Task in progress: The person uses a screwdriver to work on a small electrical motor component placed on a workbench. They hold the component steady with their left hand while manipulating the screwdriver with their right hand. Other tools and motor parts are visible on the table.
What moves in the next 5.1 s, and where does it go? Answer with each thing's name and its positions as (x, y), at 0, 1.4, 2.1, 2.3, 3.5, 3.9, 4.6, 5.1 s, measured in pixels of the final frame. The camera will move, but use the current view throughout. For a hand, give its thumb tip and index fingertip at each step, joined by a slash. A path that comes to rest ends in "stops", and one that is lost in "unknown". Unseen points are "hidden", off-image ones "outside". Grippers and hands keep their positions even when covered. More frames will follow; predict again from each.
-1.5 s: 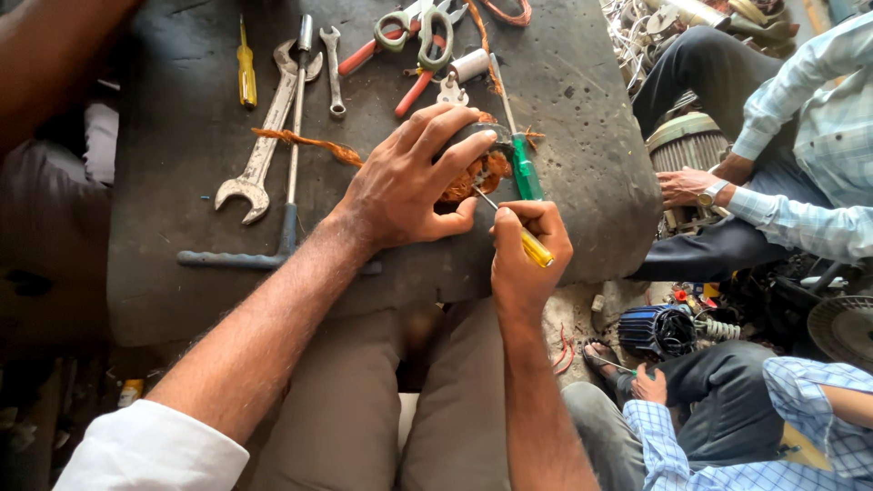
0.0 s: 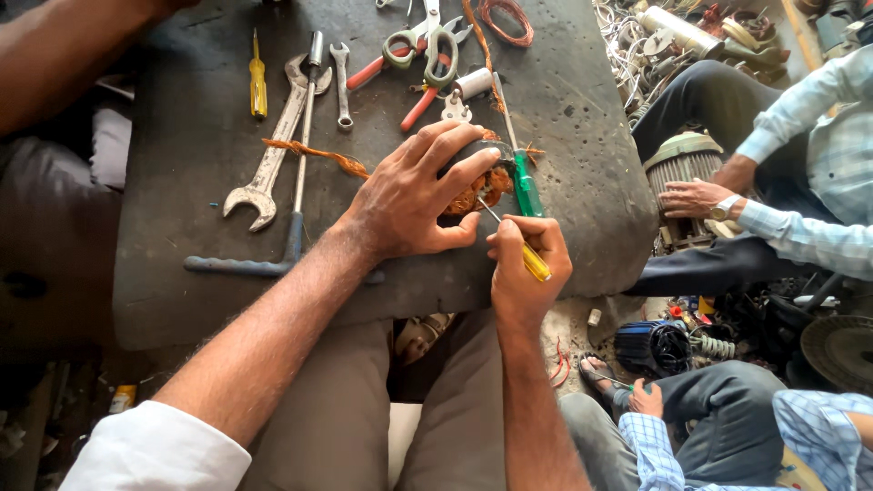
yellow-handled screwdriver: (524, 248) (525, 248) (523, 246) (532, 237) (537, 232) (540, 223) (525, 237) (510, 230)
right hand: (510, 222)/(508, 222) (514, 222)/(511, 224) (509, 219)/(505, 221) (515, 212)/(506, 218) (521, 209)/(512, 210) (524, 201)/(512, 203) (507, 214)/(499, 211) (491, 202)/(489, 199)

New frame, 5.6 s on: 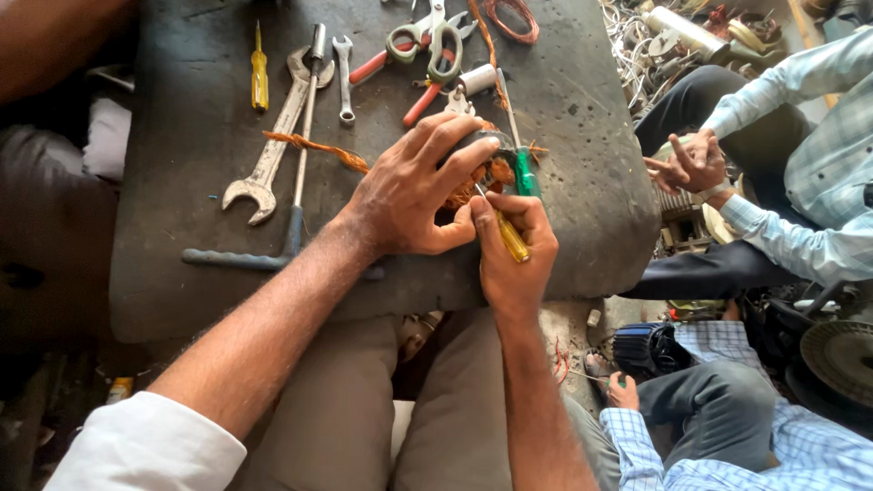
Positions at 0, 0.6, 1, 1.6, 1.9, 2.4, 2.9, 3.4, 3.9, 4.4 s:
yellow-handled screwdriver: (505, 228) (512, 233) (513, 224) (517, 234) (519, 230) (518, 231) (526, 224) (532, 231) (541, 221) (517, 284)
small motor stator with copper windings: (476, 172) (482, 174) (482, 174) (481, 174) (480, 178) (478, 175) (479, 174) (475, 174) (474, 177) (472, 240)
left hand: (468, 207)/(492, 138) (473, 211)/(495, 139) (472, 214)/(495, 140) (469, 209)/(495, 139) (472, 219)/(494, 142) (465, 210)/(492, 141) (467, 215)/(494, 140) (460, 210)/(493, 139) (458, 212)/(490, 142) (459, 273)/(476, 209)
right hand: (481, 203)/(488, 199) (493, 203)/(498, 204) (491, 189)/(496, 197) (498, 200)/(501, 207) (496, 198)/(498, 203) (494, 198)/(498, 206) (499, 193)/(503, 201) (507, 201)/(512, 210) (518, 194)/(511, 202) (488, 279)/(483, 269)

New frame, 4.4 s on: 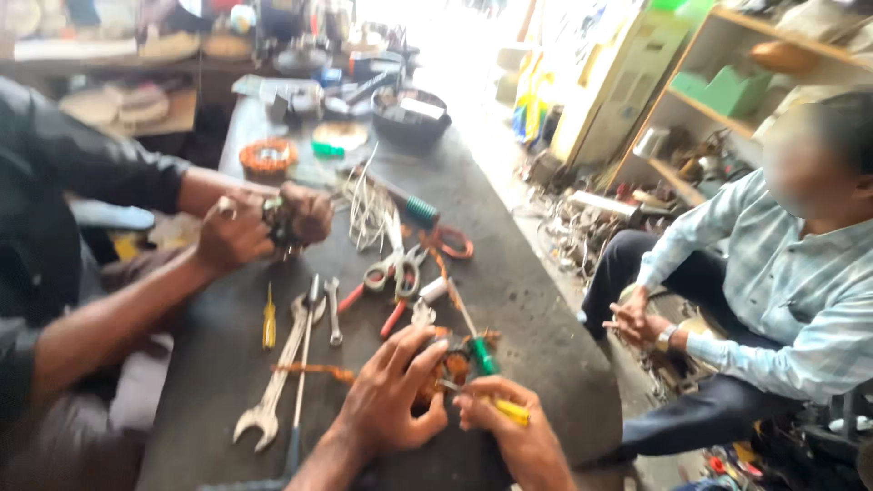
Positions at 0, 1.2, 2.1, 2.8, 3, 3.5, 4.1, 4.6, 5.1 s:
yellow-handled screwdriver: (496, 404) (492, 349) (482, 348) (483, 348) (481, 349) stops
small motor stator with copper windings: (442, 370) (452, 305) stops
left hand: (438, 401)/(439, 343) (454, 335)/(454, 281) (447, 339)/(455, 283) (444, 337)/(452, 280) stops
right hand: (469, 403)/(464, 394) (471, 340)/(478, 334) (463, 332)/(468, 332) (465, 335)/(471, 332) (464, 333)/(470, 334) (458, 327)/(463, 331) stops

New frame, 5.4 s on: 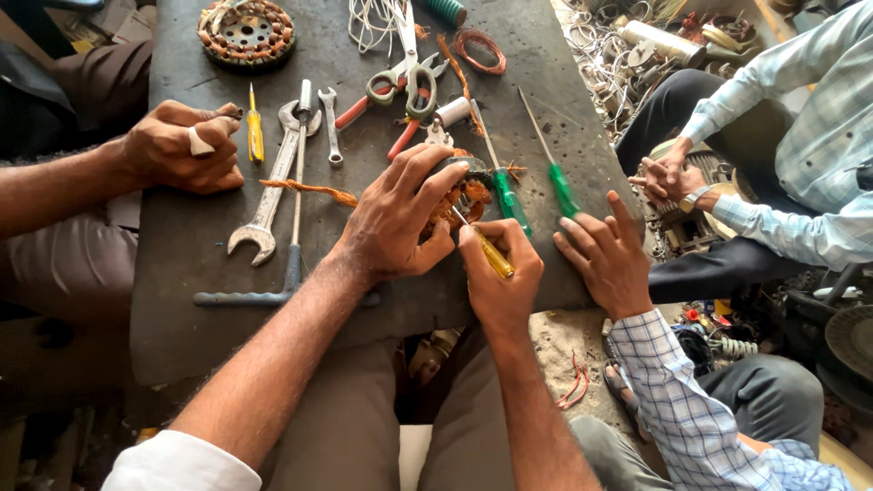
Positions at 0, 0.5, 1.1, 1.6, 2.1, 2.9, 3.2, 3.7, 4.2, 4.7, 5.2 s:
yellow-handled screwdriver: (487, 247) (494, 252) stops
right hand: (467, 228)/(473, 232) (474, 230)/(477, 237) (483, 239)/(487, 242) (479, 239)/(484, 241) (481, 237)/(481, 240) (478, 238)/(481, 241) (480, 235)/(481, 239) (482, 238)/(481, 241) (482, 238)/(482, 240) stops

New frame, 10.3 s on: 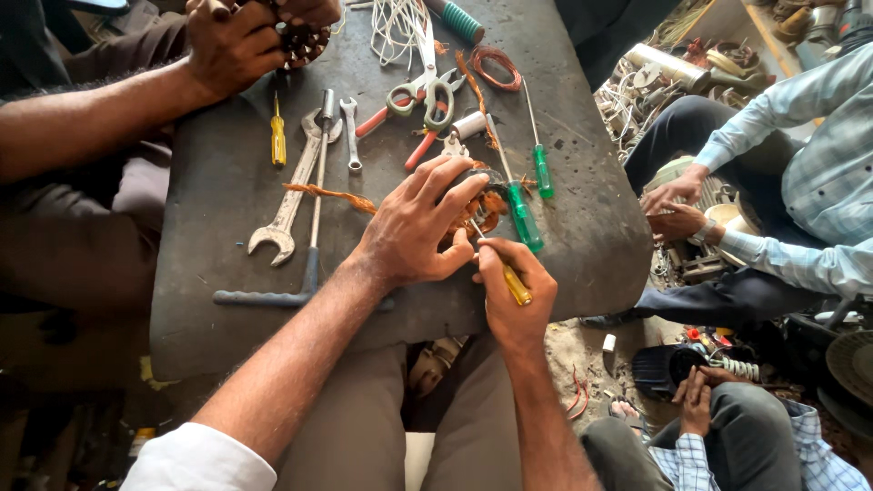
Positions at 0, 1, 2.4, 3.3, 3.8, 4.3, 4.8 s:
yellow-handled screwdriver: (506, 270) (466, 268) (484, 288) (498, 294) (499, 293) (502, 293) (507, 284)
small motor stator with copper windings: (472, 206) (457, 221) (456, 219) (463, 226) (464, 220) (466, 222) (472, 216)
left hand: (461, 240)/(482, 174) (448, 249)/(461, 195) (452, 248)/(462, 187) (458, 253)/(472, 194) (457, 252)/(473, 191) (460, 249)/(475, 192) (464, 241)/(481, 186)
right hand: (487, 251)/(484, 240) (461, 268)/(479, 268) (469, 268)/(478, 267) (483, 272)/(488, 273) (483, 268)/(488, 269) (486, 269)/(491, 271) (492, 261)/(497, 265)

